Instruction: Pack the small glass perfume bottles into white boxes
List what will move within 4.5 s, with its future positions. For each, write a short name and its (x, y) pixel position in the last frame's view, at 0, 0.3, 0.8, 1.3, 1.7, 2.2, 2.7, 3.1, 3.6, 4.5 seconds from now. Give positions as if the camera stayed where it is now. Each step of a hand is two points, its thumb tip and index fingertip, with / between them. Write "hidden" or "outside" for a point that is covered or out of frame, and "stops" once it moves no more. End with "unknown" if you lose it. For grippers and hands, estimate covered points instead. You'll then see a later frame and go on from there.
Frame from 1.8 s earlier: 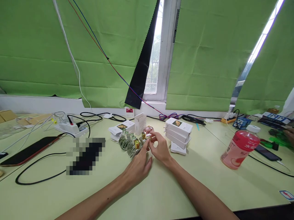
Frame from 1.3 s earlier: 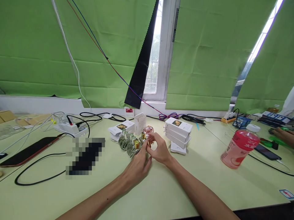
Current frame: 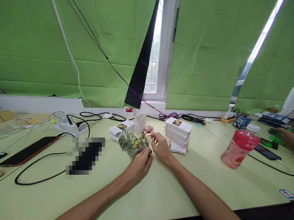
left hand: (151, 156)/(150, 159) (150, 156)/(151, 160) (151, 155)/(152, 159) (150, 155)/(153, 153) (150, 156)/(154, 152) (150, 157)/(153, 149) (149, 155)/(153, 150) (148, 156)/(154, 155) (152, 161)/(153, 166) (150, 161)/(152, 165)
right hand: (154, 141)/(149, 138) (156, 143)/(149, 138) (155, 145)/(149, 141) (153, 144)/(149, 142) (153, 145)/(149, 144) (153, 144)/(150, 145) (154, 143)/(151, 144) (155, 140)/(151, 141) (154, 139)/(151, 138) (153, 137)/(145, 128)

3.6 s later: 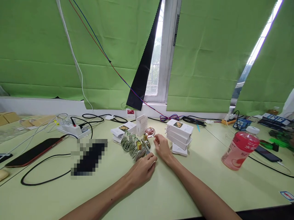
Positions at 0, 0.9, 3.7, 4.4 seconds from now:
round shiny pink dish: (150, 132) (150, 133) (154, 146) (154, 146)
right hand: (156, 140)/(153, 139) (155, 139)/(146, 130) (159, 146)/(151, 143) (159, 146)/(151, 143)

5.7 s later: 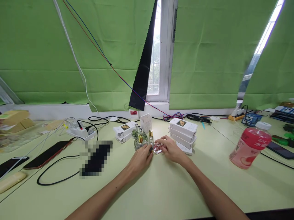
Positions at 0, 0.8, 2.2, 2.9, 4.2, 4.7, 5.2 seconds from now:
small glass perfume bottle with gold cap: (151, 150) (146, 154) stops
right hand: (163, 148)/(154, 143) (157, 150)/(154, 140) (163, 137)/(161, 138) (158, 140)/(157, 140) (157, 142)/(155, 145) (157, 142)/(157, 145) (158, 142)/(156, 147)

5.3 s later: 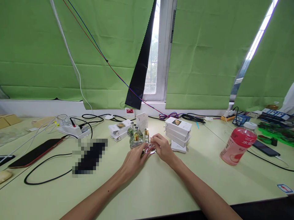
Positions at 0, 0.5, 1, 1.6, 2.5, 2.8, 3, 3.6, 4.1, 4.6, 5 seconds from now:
right hand: (154, 141)/(151, 146) (153, 140)/(151, 145) (153, 140)/(151, 145) (154, 140)/(152, 146) (154, 140)/(152, 145) (153, 141)/(151, 144) (153, 141)/(151, 142) (152, 143)/(150, 138) (153, 141)/(150, 141) stops

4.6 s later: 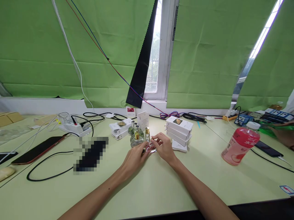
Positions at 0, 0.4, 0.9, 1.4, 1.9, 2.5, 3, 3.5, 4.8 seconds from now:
right hand: (152, 140)/(151, 141) (152, 140)/(152, 141) (152, 140)/(153, 141) (152, 140)/(152, 140) (149, 144)/(153, 138) (149, 146)/(151, 141) (151, 143)/(149, 138) stops

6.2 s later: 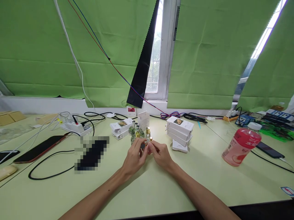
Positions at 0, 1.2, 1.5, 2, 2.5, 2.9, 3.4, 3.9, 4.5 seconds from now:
small glass perfume bottle with gold cap: (146, 144) (151, 142) (159, 134) (155, 136) (152, 137) stops
left hand: (147, 146)/(149, 141) (150, 148)/(148, 142) (149, 148)/(148, 141) (148, 149)/(149, 143) (149, 149)/(149, 145) (149, 150)/(150, 146) (149, 150)/(150, 146) (149, 150)/(150, 148) (150, 150)/(149, 148)
right hand: (149, 144)/(147, 150) (155, 137)/(153, 141) (163, 132)/(160, 135) (159, 134)/(155, 132) (155, 137)/(150, 134) (152, 141)/(148, 135) stops

